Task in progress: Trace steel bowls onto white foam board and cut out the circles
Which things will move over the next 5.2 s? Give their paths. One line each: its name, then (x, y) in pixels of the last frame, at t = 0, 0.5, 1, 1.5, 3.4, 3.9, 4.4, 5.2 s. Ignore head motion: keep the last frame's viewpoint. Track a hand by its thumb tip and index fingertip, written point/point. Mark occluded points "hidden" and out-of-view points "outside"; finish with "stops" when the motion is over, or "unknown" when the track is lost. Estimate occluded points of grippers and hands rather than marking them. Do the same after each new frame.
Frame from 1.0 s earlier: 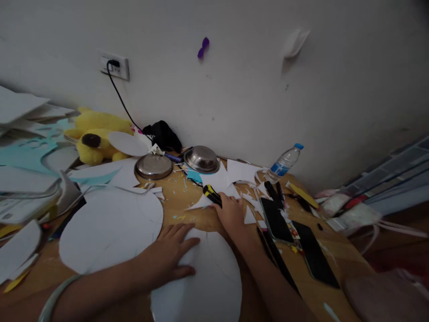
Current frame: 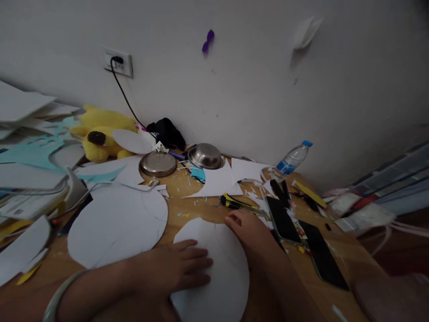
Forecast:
black pen: hidden hidden hidden (270, 241) (250, 220) (249, 220) (251, 221) (243, 237)
flat-bottomed steel bowl: (158, 164) (158, 164) (158, 164) (158, 164) (160, 165) (161, 163) (174, 187) (214, 261)
left hand: outside/(213, 282) (197, 312)/(203, 311) (197, 311)/(188, 310) (195, 306)/(188, 306) (170, 172)/(165, 157) (173, 175)/(171, 153) unknown
right hand: (229, 216)/(227, 220) (226, 220)/(224, 220) (227, 220)/(223, 217) (273, 246)/(281, 250) (244, 210)/(245, 216) (244, 210)/(245, 214) (246, 210)/(245, 213) (230, 255)/(226, 227)

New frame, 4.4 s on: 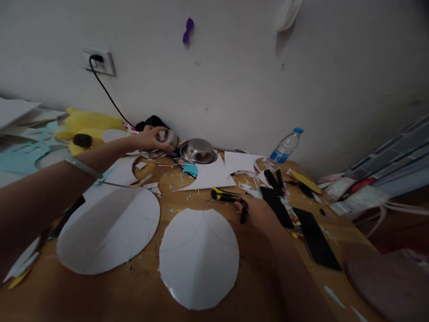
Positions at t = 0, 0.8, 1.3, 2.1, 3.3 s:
black pen: (243, 212) (233, 228) (235, 234) (242, 232) (236, 234)
flat-bottomed steel bowl: (163, 185) (203, 253) (204, 240) (206, 239) (204, 243)
right hand: (238, 202)/(237, 205) (220, 247)/(218, 220) (220, 236)/(226, 226) (225, 227)/(233, 224) (226, 223)/(227, 223)

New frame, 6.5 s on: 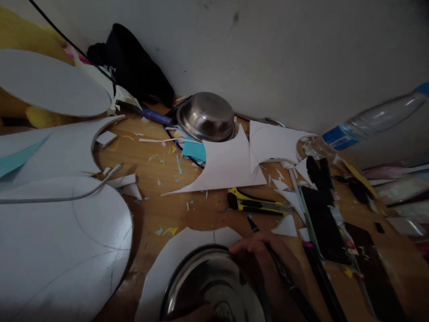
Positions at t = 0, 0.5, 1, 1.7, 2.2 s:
black pen: hidden hidden (322, 275) (303, 278) (291, 277)
flat-bottomed steel bowl: hidden hidden (220, 298) outside outside

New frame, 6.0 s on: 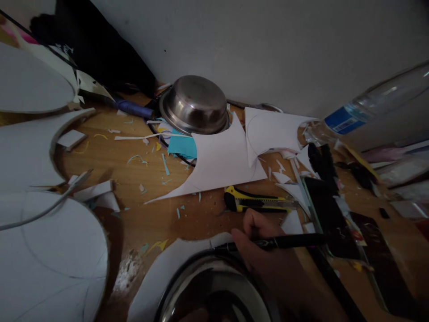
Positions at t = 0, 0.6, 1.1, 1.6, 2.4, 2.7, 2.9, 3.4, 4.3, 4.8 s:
black pen: (275, 242) (312, 278) outside outside outside outside outside outside outside hidden
right hand: (232, 232)/(250, 242) (263, 248)/(283, 268) (283, 285)/(312, 320) outside unknown

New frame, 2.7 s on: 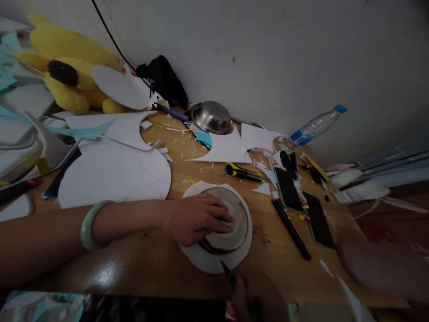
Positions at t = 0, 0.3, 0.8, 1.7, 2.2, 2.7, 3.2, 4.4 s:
black pen: (241, 291) (223, 283) (228, 278) (284, 242) (306, 216) (187, 206) (183, 221) (198, 171)
left hand: (210, 231)/(232, 236) (209, 231)/(231, 236) (209, 232)/(231, 236) (210, 231)/(232, 236) (215, 243)/(224, 239) (212, 268)/(232, 252) (216, 281)/(228, 267) (221, 288)/(228, 270)
right hand: (234, 266)/(237, 290) (213, 259)/(213, 278) (221, 259)/(227, 278) (254, 230)/(266, 241) (269, 201)/(283, 217) (171, 219)/(183, 218) (169, 237)/(185, 231) (189, 173)/(192, 179)

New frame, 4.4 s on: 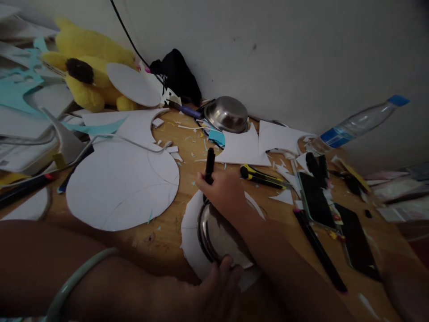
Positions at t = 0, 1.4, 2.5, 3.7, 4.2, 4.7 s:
smaller white foam board disc: (222, 238) (222, 238) (222, 238) (227, 240) (227, 240) (250, 241)
black pen: (209, 172) hidden (316, 207) (308, 207) (317, 214) (327, 220)
flat-bottomed steel bowl: (229, 233) (229, 233) (228, 152) (288, 170) (312, 171) (341, 174)
left hand: (230, 311)/(238, 290) (227, 307)/(236, 290) (199, 152)/(228, 159) (191, 248)/(216, 188) (178, 252)/(223, 189) (197, 241)/(230, 185)

